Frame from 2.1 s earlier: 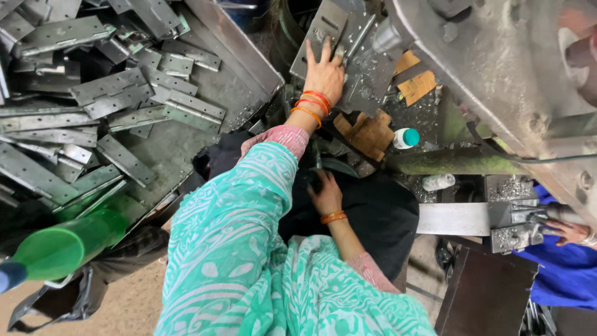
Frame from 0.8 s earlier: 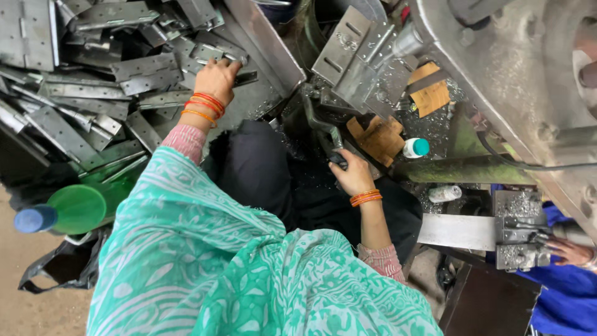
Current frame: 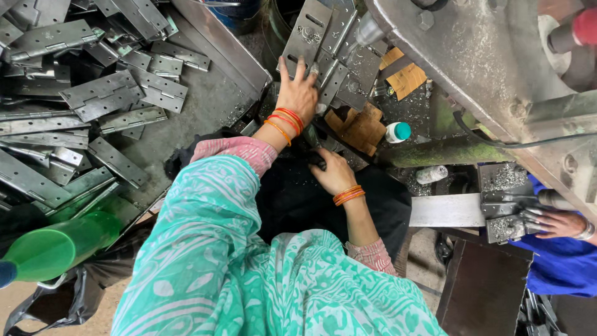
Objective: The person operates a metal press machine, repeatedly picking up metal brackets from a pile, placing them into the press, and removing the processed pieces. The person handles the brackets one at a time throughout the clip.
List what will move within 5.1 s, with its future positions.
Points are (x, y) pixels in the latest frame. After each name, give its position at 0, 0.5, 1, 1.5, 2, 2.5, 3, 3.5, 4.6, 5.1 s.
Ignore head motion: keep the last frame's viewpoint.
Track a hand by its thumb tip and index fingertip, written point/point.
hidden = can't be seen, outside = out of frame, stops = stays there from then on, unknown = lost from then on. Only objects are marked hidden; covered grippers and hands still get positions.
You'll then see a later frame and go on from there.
steel hinge: (328, 78) (344, 32) (341, 40) (332, 48) (334, 43) (336, 38) (343, 38) (342, 38) (354, 79) (333, 79)
machine lever with black grip: (317, 161) (321, 151) (306, 171) (310, 167) (315, 156) (304, 172) (311, 172) (313, 164) (339, 172) (339, 172)
left hand: (315, 106)/(309, 94) (333, 79)/(322, 73) (323, 91)/(320, 86) (323, 78)/(318, 73) (324, 75)/(321, 72) (325, 75)/(323, 67) (334, 69)/(326, 63) (330, 70)/(323, 64) (332, 72)/(336, 58) (323, 82)/(319, 64)
right hand: (312, 167)/(314, 151) (316, 159)/(321, 143) (302, 182)/(305, 162) (302, 174)/(306, 158) (311, 162)/(316, 143) (299, 181)/(301, 163) (306, 180)/(312, 161) (308, 171)/(312, 153) (359, 113)/(374, 103) (333, 115)/(338, 100)

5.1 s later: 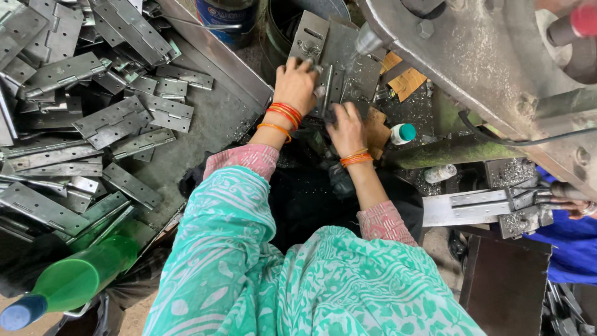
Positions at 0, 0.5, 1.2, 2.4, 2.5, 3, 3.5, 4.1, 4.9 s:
steel hinge: (328, 89) (330, 78) (329, 64) (331, 50) (331, 51) (333, 50) (320, 66) stops
steel hinge: (112, 122) (112, 122) (112, 122) (112, 122) (112, 122) (112, 122) (112, 122) (78, 149) (258, 82)
machine lever with black grip: (341, 181) (326, 173) (314, 182) (317, 177) (312, 188) (320, 179) (309, 189) (309, 182) (326, 177)
left hand: (319, 92)/(314, 75) (317, 104)/(317, 90) (320, 89)/(316, 85) (326, 84)/(318, 76) (325, 83)/(318, 73) (326, 80)/(318, 74) (293, 89)/(287, 75) (108, 162)/(96, 144) (247, 102)/(246, 82)
right hand: (331, 123)/(335, 108) (320, 179)/(325, 154) (310, 188)/(314, 168) (312, 185)/(317, 166) (305, 193)/(311, 174) (317, 186)/(320, 167) (305, 193)/(309, 172) (305, 190)/(306, 172) (317, 186)/(319, 169)

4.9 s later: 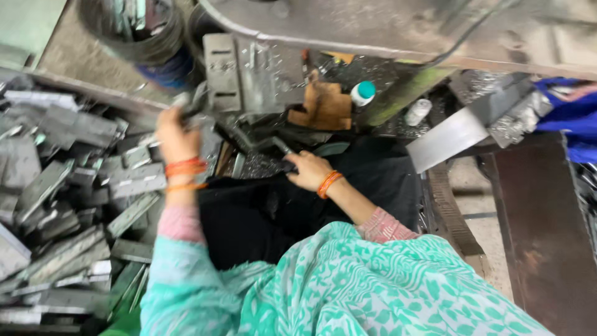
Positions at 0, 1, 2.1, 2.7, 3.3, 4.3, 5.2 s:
steel hinge: (258, 75) (258, 75) (244, 21) hidden hidden hidden hidden
steel hinge: (191, 105) (261, 79) (257, 63) (256, 55) (257, 46) (253, 34) (259, 76)
machine lever with black grip: (292, 164) (284, 159) (285, 163) (281, 157) (279, 152) (281, 171) (284, 158)
left hand: (194, 126)/(184, 108) (269, 116)/(273, 111) (254, 88)/(252, 86) (257, 81)/(255, 80) (254, 83)/(253, 75) (253, 69)/(249, 59) (265, 112)/(260, 113)
right hand: (290, 176)/(287, 159) (285, 170)/(282, 149) (287, 171)/(285, 152) (284, 165)/(283, 145) (281, 161)/(280, 142) (284, 177)/(280, 157) (285, 167)/(282, 151)

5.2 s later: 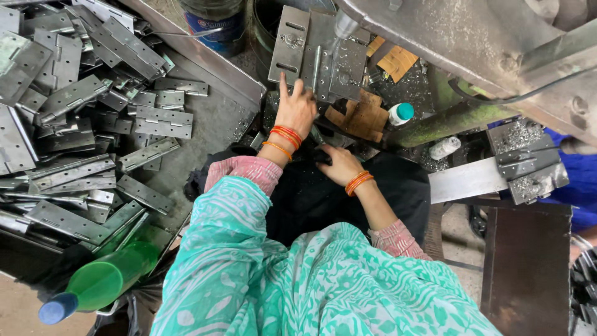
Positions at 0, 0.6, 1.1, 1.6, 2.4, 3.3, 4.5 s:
steel hinge: (317, 70) (319, 76) (342, 70) (312, 68) (313, 58) (319, 37) (316, 33)
machine lever with black grip: (323, 156) (331, 150) (335, 160) (335, 160) (321, 154) (312, 169) (307, 167)
left hand: (314, 106)/(307, 105) (314, 94)/(316, 83) (305, 64)/(295, 43) (304, 101)/(301, 84) (310, 85)/(304, 78) (309, 64)/(307, 60) (309, 71)/(308, 62)
right hand: (318, 164)/(318, 149) (323, 149)/(331, 129) (354, 91)/(360, 86) (321, 130)/(323, 109) (317, 161)/(321, 144) (306, 175)/(308, 156) (303, 175)/(303, 156)

